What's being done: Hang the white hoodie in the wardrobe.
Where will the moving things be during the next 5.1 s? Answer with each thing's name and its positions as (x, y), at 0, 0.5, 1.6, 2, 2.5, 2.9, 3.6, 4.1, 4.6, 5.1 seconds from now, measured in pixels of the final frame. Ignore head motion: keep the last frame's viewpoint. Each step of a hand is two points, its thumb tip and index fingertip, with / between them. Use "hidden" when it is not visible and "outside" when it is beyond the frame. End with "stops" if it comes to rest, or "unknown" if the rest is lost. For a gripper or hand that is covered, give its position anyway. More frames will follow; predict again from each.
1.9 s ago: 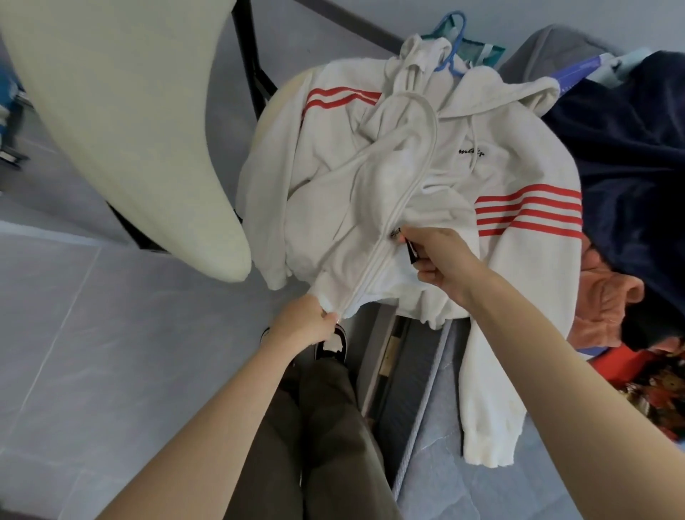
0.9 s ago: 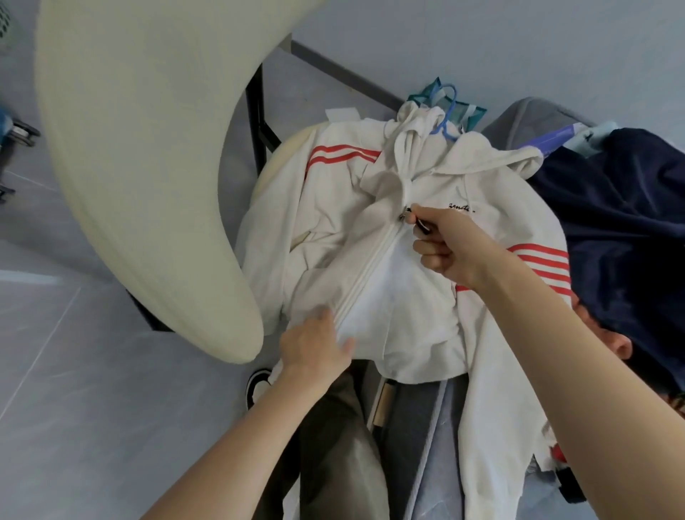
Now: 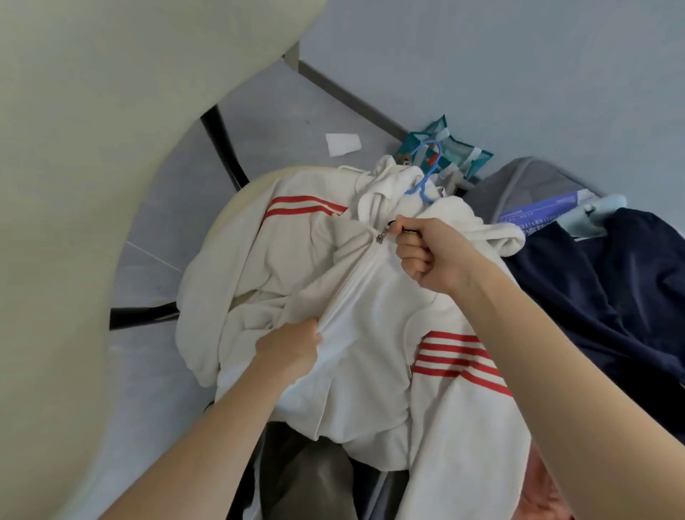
white hoodie with red stripes: (359, 311) (367, 299) (389, 316) outside hidden hidden hidden hidden hidden hidden
blue plastic hanger: (423, 184) (423, 184) (466, 177) (529, 359) hidden hidden hidden hidden hidden hidden
left hand: (311, 328)/(313, 332) (366, 286)/(341, 278) (419, 157)/(369, 159) (376, 262)/(339, 226) unknown
right hand: (394, 226)/(404, 229) (403, 206)/(408, 215) (448, 191)/(474, 219) (483, 390)/(592, 511) unknown

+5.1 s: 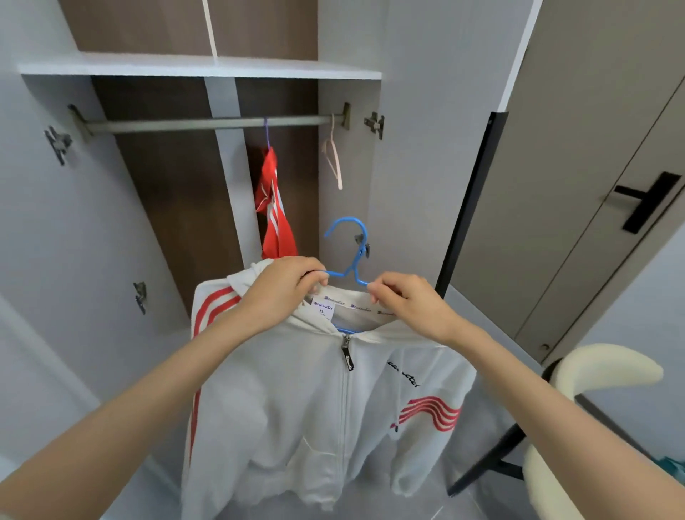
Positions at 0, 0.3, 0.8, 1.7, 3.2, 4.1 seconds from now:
white hoodie with red stripes: (337, 402) (352, 380) (367, 301) (348, 244) (285, 192) (301, 191)
blue plastic hanger: (354, 268) (345, 236) (367, 214) (343, 152) (280, 127) (291, 133)
left hand: (324, 272)/(326, 287) (289, 256)/(260, 253) (314, 216)/(308, 218) (338, 229)/(343, 231) (266, 168)/(266, 153) (336, 190)/(343, 178)
right hand: (370, 284)/(376, 307) (361, 252)/(366, 273) (360, 244)/(370, 252) (344, 173)/(346, 184) (294, 152)/(294, 158) (367, 216)/(362, 213)

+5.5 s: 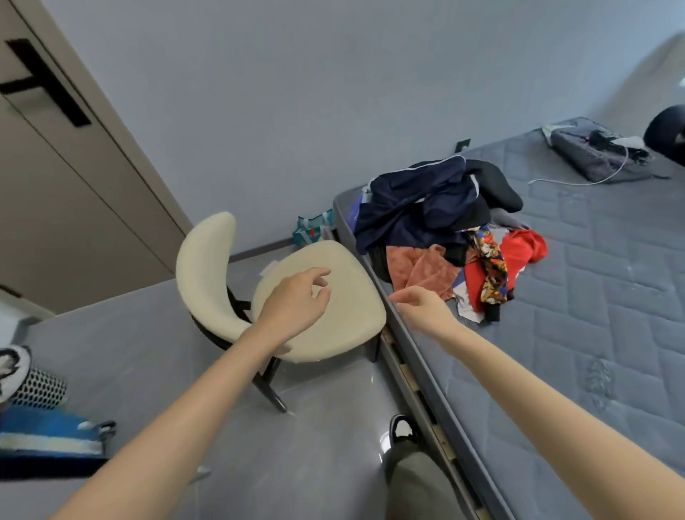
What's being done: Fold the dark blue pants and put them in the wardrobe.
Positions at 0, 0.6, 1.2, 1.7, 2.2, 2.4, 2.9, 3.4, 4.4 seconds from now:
dark blue pants with white stripes: (417, 204) (417, 204) (417, 197) (406, 236) (398, 251) (394, 247) (393, 218) (422, 241) outside
left hand: (328, 284)/(331, 266) (366, 189)/(367, 180) (376, 187)/(380, 184) (382, 209)/(382, 205) (371, 223)/(371, 218) (359, 222)/(360, 217) (367, 214)/(393, 189) (406, 254)/(406, 236) outside
right hand: (399, 304)/(389, 297) (432, 206)/(429, 198) (429, 192)/(428, 176) (420, 248)/(426, 249) (379, 214)/(394, 207) (385, 211)/(382, 209) (416, 189)/(407, 188) (460, 192)/(447, 200) outside

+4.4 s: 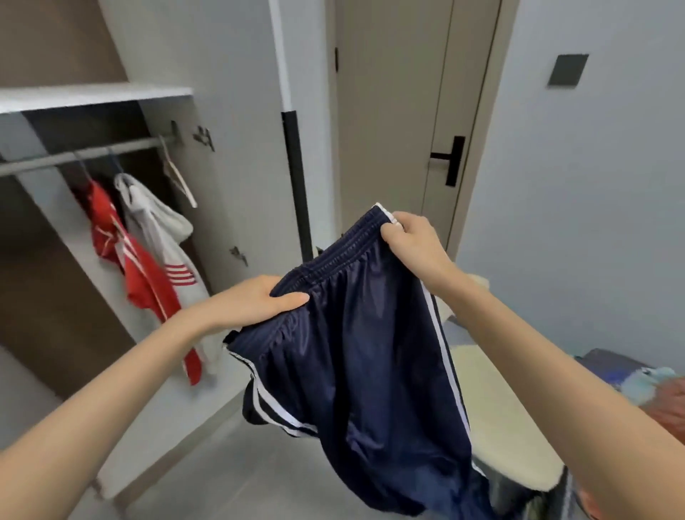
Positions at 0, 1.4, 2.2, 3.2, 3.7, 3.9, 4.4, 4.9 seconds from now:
dark blue pants with white stripes: (369, 365) (218, 395) (227, 365) (461, 394) (551, 327) (549, 320) (534, 316) (513, 358)
left hand: (314, 297)/(317, 299) (146, 308)/(147, 314) (186, 286)/(166, 267) (455, 291)/(453, 296) (562, 251)/(559, 251) (560, 248)/(555, 246) (541, 265)/(540, 265) (502, 344)/(509, 339)
right hand: (388, 230)/(392, 240) (189, 293)/(173, 282) (241, 292)/(257, 262) (499, 304)/(501, 310) (602, 282)/(601, 268) (603, 279)/(597, 266) (571, 286)/(572, 277) (541, 366)/(535, 352)

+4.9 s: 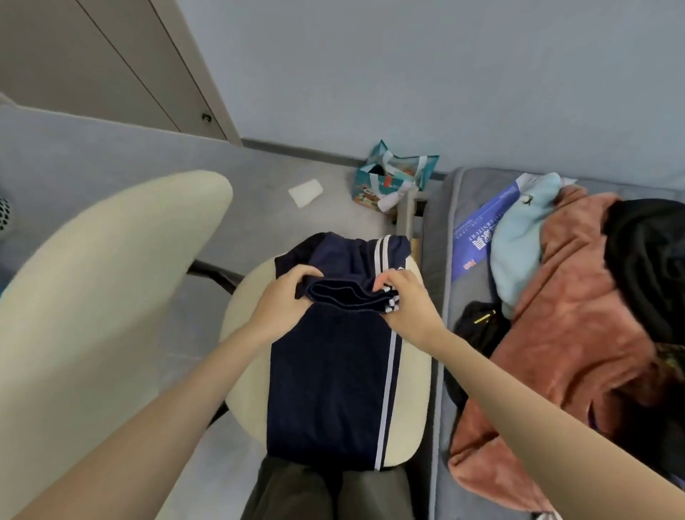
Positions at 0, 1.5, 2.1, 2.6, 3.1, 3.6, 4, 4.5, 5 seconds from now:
dark blue pants with white stripes: (334, 354) (335, 336) (334, 344) (337, 319) (338, 352) (335, 352) (335, 351) (335, 360) (333, 330)
left hand: (313, 296)/(324, 278) (335, 288)/(321, 256) (313, 265)/(312, 257) (301, 227)/(334, 194) (297, 357)/(330, 314) (340, 334)/(330, 292) (317, 297)/(321, 275) (323, 319)/(316, 294) (308, 261)/(327, 227)
right hand: (387, 312)/(375, 292) (359, 289)/(372, 259) (377, 268)/(377, 256) (402, 224)/(393, 212) (365, 366)/(361, 348) (352, 356)/(359, 297) (365, 302)/(365, 281) (371, 303)/(371, 294) (390, 267)/(385, 261)

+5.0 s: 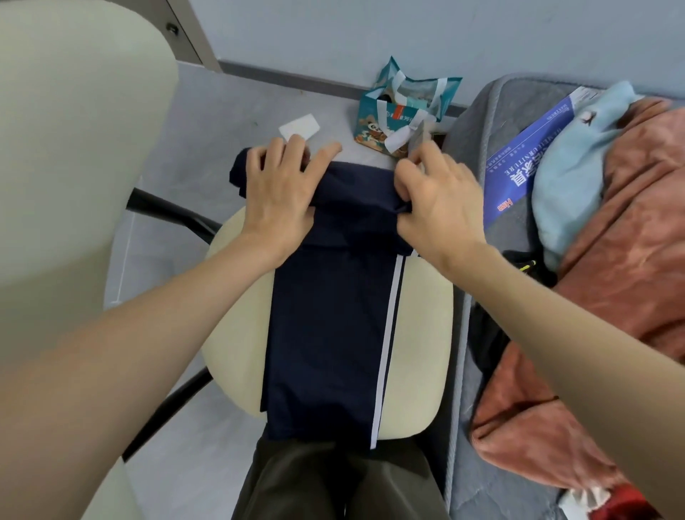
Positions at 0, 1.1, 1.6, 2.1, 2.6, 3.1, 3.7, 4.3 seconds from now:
dark blue pants with white stripes: (337, 284) (336, 324) (337, 322) (349, 267) (356, 307) (352, 309) (346, 310) (336, 367)
left hand: (302, 193)/(328, 143) (332, 298)/(313, 253) (329, 270)/(321, 201) (327, 199)/(338, 180) (339, 358)/(340, 310) (337, 289)/(322, 253) (338, 290)/(279, 245) (310, 327)/(248, 266)
right hand: (415, 198)/(409, 189) (349, 314)/(359, 264) (361, 274)/(382, 232) (404, 202)/(403, 183) (383, 366)/(385, 357) (357, 307)/(389, 261) (355, 300)/(416, 254) (367, 346)/(437, 268)

